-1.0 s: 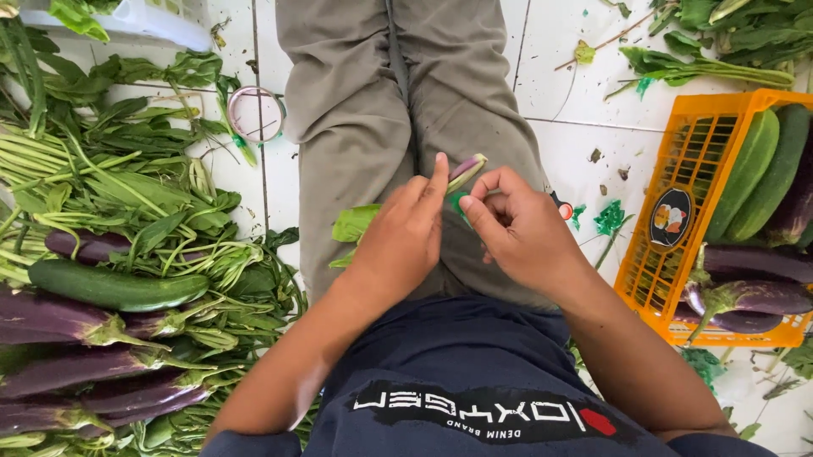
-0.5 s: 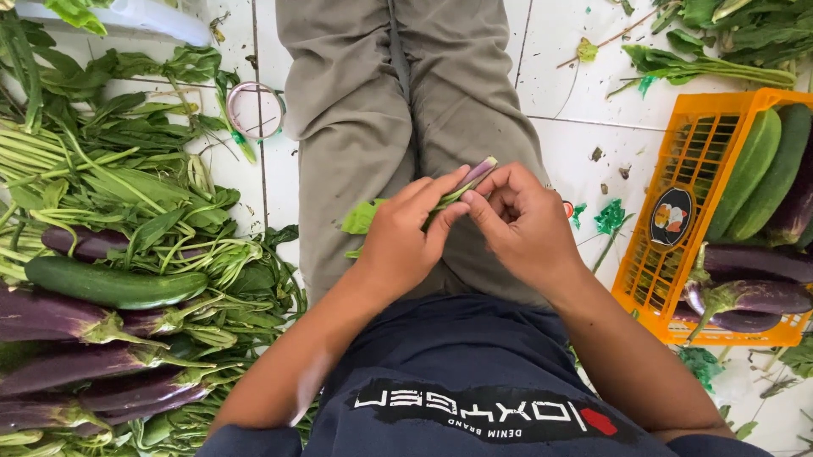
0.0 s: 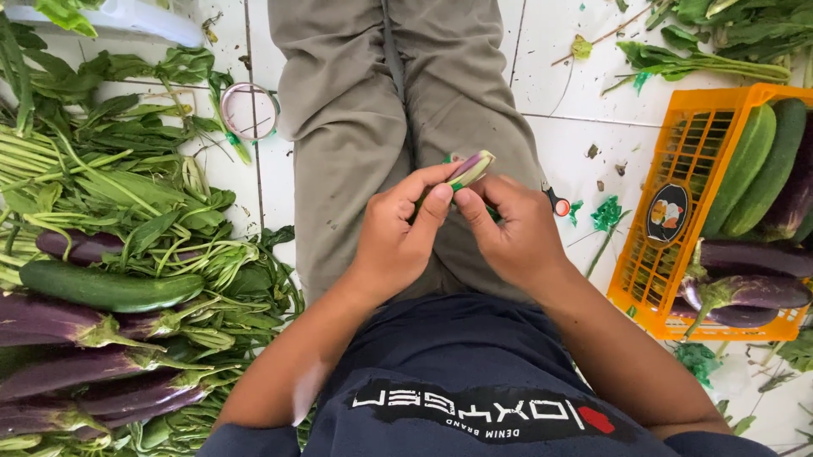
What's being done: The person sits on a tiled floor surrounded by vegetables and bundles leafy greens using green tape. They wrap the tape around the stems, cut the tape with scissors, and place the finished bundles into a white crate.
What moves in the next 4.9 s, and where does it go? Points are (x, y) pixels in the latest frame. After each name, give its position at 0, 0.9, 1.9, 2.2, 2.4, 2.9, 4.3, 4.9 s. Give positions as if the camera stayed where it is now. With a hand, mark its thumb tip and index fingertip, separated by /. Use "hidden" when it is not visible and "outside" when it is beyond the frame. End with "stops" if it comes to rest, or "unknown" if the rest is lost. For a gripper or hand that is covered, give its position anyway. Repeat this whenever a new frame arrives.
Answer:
bunch of leafy greens with purple stems: (455, 182) (452, 187) (445, 197) (435, 217) (438, 195) (434, 216) (419, 227) (427, 241)
roll of green tape: (489, 206) (482, 181) (477, 179) (479, 176) (490, 173) (491, 176) (490, 191) (495, 205)
left hand: (445, 185)/(461, 162) (458, 194)/(462, 164) (441, 190)/(454, 175) (443, 197)/(450, 167) (458, 207)/(456, 169) (435, 189)/(445, 167) (412, 221)/(410, 220) (420, 240)/(421, 247)
right hand: (458, 189)/(463, 209) (468, 181)/(483, 219) (453, 181)/(483, 222) (448, 179)/(483, 224) (461, 180)/(489, 221) (455, 189)/(490, 229) (449, 230)/(470, 232) (451, 244)/(486, 254)

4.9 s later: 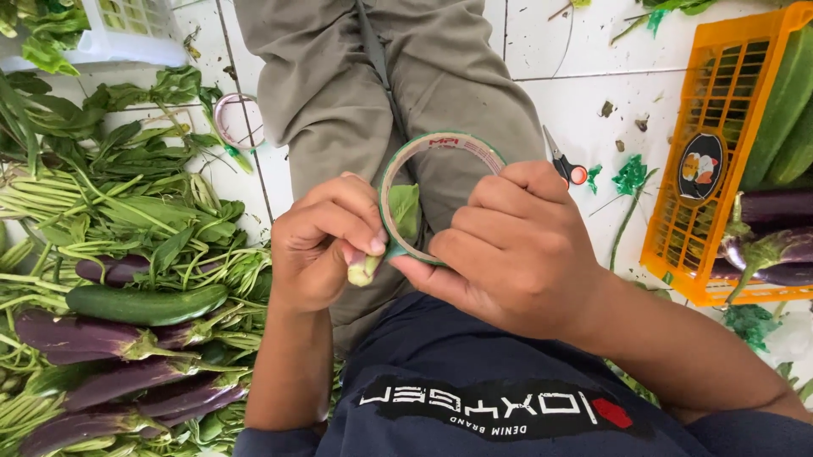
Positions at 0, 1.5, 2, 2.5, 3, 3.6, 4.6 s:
bunch of leafy greens with purple stems: (381, 244) (378, 233) (348, 279) (384, 259) (386, 258) (385, 240) (367, 191)
roll of green tape: (443, 199) (409, 261) (410, 252) (414, 265) (414, 267) (416, 268) (420, 262)
scissors with black and orange handles: (561, 163) (558, 149) (523, 255) (484, 270) (468, 267) (461, 264) (554, 151)
left hand: (372, 244)/(376, 250) (395, 272)/(411, 262) (422, 276)/(418, 272) (405, 268)/(422, 256) (407, 266)/(422, 254) (406, 244)/(430, 221) (376, 201)/(390, 169)
right hand: (402, 245)/(439, 253) (568, 176)/(571, 153) (558, 273)/(534, 245) (526, 293)/(504, 257) (506, 290)/(487, 254) (495, 282)/(476, 253) (558, 178)/(557, 169)

